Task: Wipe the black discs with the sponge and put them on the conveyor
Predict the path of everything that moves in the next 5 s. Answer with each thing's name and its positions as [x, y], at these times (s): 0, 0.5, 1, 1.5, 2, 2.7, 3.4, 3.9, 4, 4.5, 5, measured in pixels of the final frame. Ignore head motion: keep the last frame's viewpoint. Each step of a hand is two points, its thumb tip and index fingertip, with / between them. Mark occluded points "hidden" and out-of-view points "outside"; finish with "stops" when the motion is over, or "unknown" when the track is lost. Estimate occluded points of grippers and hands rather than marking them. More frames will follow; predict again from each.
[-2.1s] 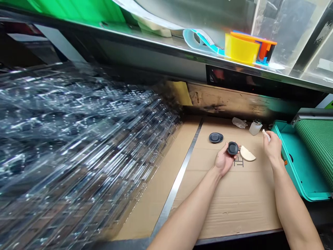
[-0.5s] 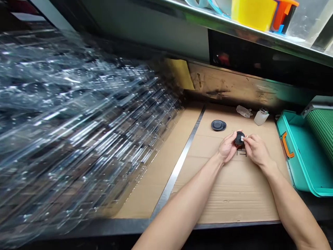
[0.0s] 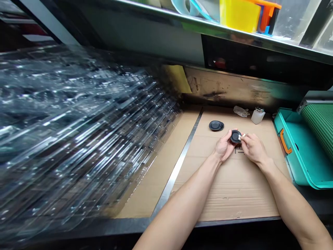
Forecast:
black disc: [235, 137] [238, 144] [237, 145] [237, 139] [237, 137] [241, 141] [238, 141] [229, 136] [228, 135] [234, 141] [233, 141]
cream half-round sponge: hidden hidden hidden hidden hidden hidden hidden [247, 141] [248, 136] [242, 136] [242, 134]
small white cloth: [240, 138] [244, 137] [243, 140] [242, 143] [245, 138] [247, 139] [245, 140] [275, 151] stops
left hand: [232, 129]/[238, 130] [238, 134]/[243, 136] [240, 134]/[244, 137] [234, 131]/[240, 132] [234, 130]/[239, 130] [238, 133]/[243, 133] [235, 132]/[241, 134] [223, 129]/[230, 128] [223, 129]/[230, 128] [232, 133]/[239, 134] [230, 133]/[238, 134]
right hand: [240, 142]/[235, 141] [240, 141]/[236, 140] [241, 140]/[239, 140] [239, 145]/[238, 146] [241, 143]/[238, 144] [244, 142]/[240, 143] [243, 142]/[241, 141] [246, 143]/[247, 138] [246, 141]/[246, 135] [236, 143]/[234, 136] [237, 142]/[236, 135]

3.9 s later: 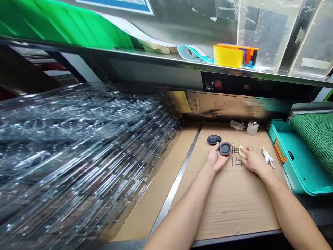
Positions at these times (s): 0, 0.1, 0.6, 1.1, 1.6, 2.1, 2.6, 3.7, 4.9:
black disc: [225, 149] [224, 147] [230, 153] [229, 153] [228, 151] [229, 152] [231, 154] [230, 155] [230, 152]
cream half-round sponge: [242, 151] [243, 146] [237, 148] [237, 146] [237, 154] [233, 156] [234, 150] [233, 151] hidden
small white cloth: [268, 158] [268, 158] [268, 158] [268, 158] [268, 158] [268, 158] [268, 158] [268, 158] [240, 151]
left hand: [219, 142]/[226, 141] [219, 142]/[226, 141] [228, 145]/[234, 146] [226, 145]/[233, 146] [225, 144]/[231, 144] [228, 145]/[234, 146] [228, 146]/[235, 146] [229, 147]/[236, 146] [225, 144]/[236, 149]
right hand: [242, 154]/[242, 149] [241, 152]/[241, 146] [232, 154]/[230, 148] [233, 154]/[232, 147] [233, 159]/[232, 150] [234, 161]/[231, 151] [236, 152]/[233, 146] [237, 150]/[237, 146] [242, 149]/[240, 150]

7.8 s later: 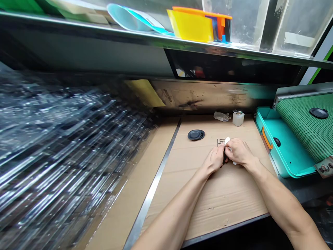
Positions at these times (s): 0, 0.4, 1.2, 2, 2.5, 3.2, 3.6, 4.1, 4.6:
black disc: [225, 155] [219, 150] [221, 151] [224, 154] [224, 154] [224, 157] [215, 150] [216, 147] [211, 144]
small white cloth: [235, 162] [232, 158] [223, 148] hidden hidden hidden hidden hidden [249, 147]
left hand: [224, 143]/[227, 161] [217, 143]/[226, 150] [217, 141]/[228, 149] [219, 142]/[227, 157] [219, 142]/[227, 158] [220, 143]/[226, 158] [214, 143]/[225, 147] [211, 142]/[224, 143] [207, 140]/[214, 134]
right hand: [227, 147]/[227, 151] [229, 144]/[228, 147] [226, 147]/[225, 150] [226, 148]/[226, 150] [226, 147]/[226, 150] [225, 147]/[225, 149] [234, 139]/[233, 139] [244, 139]/[243, 140] [227, 146]/[227, 141]

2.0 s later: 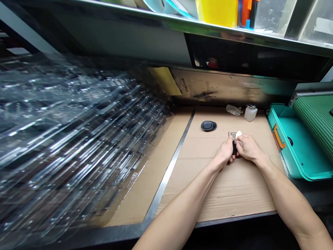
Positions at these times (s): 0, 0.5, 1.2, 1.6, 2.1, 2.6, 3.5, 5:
black disc: [235, 147] [235, 147] [235, 150] [227, 142] [227, 140] [223, 136] [225, 136] [230, 135]
left hand: [231, 135]/[238, 151] [231, 135]/[237, 152] [232, 136]/[237, 152] [226, 136]/[236, 140] [223, 135]/[235, 137] [220, 131]/[227, 127] [221, 130]/[229, 130] [239, 140]/[222, 120]
right hand: [237, 142]/[237, 144] [237, 141]/[237, 144] [236, 141]/[236, 143] [246, 133]/[244, 134] [255, 135]/[254, 136] [238, 140]/[238, 135] stops

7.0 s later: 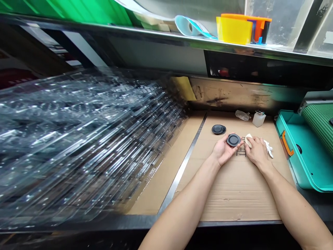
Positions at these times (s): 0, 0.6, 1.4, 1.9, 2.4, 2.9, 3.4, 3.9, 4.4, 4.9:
black disc: [234, 140] [230, 139] [234, 140] [232, 135] [233, 135] [227, 140] [223, 145] [218, 130] stops
black disc: hidden hidden hidden hidden hidden hidden outside outside outside [286, 126]
left hand: [228, 134]/[234, 133] [222, 131]/[234, 134] [231, 132]/[237, 134] [242, 139]/[227, 123] [241, 139]/[231, 125] [227, 139]/[223, 142] [229, 145]/[225, 145] [221, 133]/[219, 127] [296, 125]/[292, 114] [289, 120]/[281, 122]

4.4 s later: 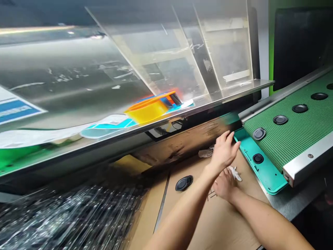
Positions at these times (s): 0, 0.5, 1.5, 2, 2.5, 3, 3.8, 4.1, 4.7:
black disc: [259, 133] [225, 152] [197, 189] [194, 192] [196, 188] [198, 189] [201, 190] stops
cream half-round sponge: hidden hidden [201, 179] [199, 185] [205, 180] [201, 191] [204, 184] [206, 181] [208, 176]
left hand: [236, 144]/[232, 135] [224, 147]/[224, 149] [195, 182]/[200, 178] [195, 182]/[200, 180] [192, 183]/[198, 178] [194, 183]/[201, 177] [197, 184]/[204, 179] stops

